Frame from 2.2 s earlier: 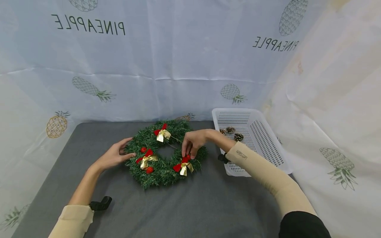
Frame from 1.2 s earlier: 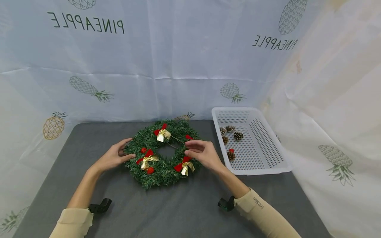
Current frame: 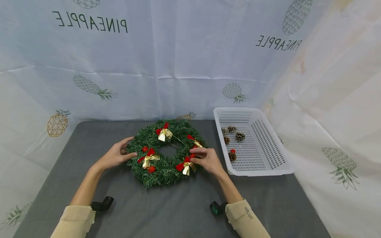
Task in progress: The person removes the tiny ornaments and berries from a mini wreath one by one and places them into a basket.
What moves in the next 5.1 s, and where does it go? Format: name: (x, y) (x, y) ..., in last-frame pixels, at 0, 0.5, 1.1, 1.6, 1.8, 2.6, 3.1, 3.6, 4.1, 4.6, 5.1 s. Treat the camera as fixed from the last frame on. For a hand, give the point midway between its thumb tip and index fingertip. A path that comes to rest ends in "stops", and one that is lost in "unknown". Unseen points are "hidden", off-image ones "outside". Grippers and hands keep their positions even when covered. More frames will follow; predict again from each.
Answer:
small red berry: (193, 156) (193, 154) (195, 149) (212, 138) (221, 135) (240, 128) (243, 134) (245, 144) (240, 157) stops
right hand: (190, 157) (190, 156) (193, 150) (210, 140) (220, 136) (241, 129) (245, 134) (245, 144) (245, 149) (242, 145) (239, 137)

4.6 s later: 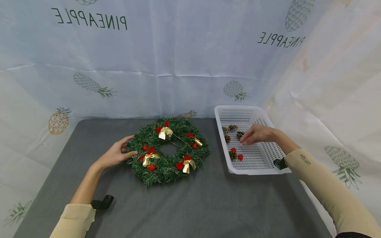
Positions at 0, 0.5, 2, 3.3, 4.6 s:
right hand: (243, 143) (240, 136) (212, 129) (191, 135) (194, 143)

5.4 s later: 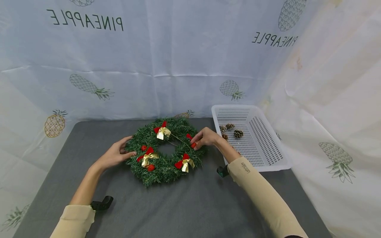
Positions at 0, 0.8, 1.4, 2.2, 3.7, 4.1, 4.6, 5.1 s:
small red berry: (193, 145) (193, 145) (193, 143) (195, 139) (226, 125) (233, 126) (238, 128) (241, 132)
right hand: (192, 147) (192, 147) (192, 146) (193, 141) (226, 127) (233, 128) (239, 130) (242, 134)

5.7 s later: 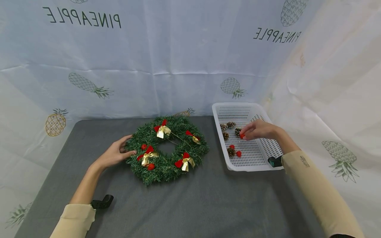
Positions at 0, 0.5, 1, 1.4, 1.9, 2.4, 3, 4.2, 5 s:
small red berry: (242, 136) (239, 140) (237, 142) (237, 144) stops
right hand: (244, 138) (240, 141) (239, 143) (240, 146) (239, 144) (238, 140) (235, 129) (202, 117) (172, 123)

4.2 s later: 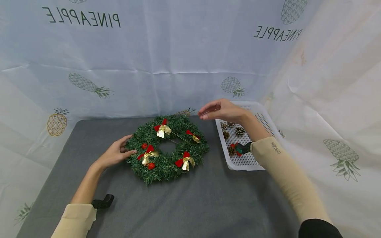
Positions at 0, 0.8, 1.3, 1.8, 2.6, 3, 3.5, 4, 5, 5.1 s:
right hand: (202, 116) (172, 123) (160, 126) (150, 131) (142, 138) (141, 143) (140, 146) (140, 147) (141, 144) (141, 143)

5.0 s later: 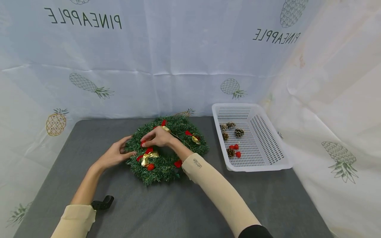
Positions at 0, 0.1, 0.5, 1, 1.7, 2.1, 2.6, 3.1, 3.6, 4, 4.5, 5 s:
small red berry: (143, 143) (143, 143) (146, 137) (151, 126) (177, 112) (191, 112) (209, 111) (227, 117) (238, 129) (241, 134) (245, 136) (245, 143)
right hand: (140, 144) (140, 144) (143, 137) (149, 126) (175, 112) (190, 111) (209, 110) (228, 117) (238, 130) (243, 135) (246, 138) (246, 144)

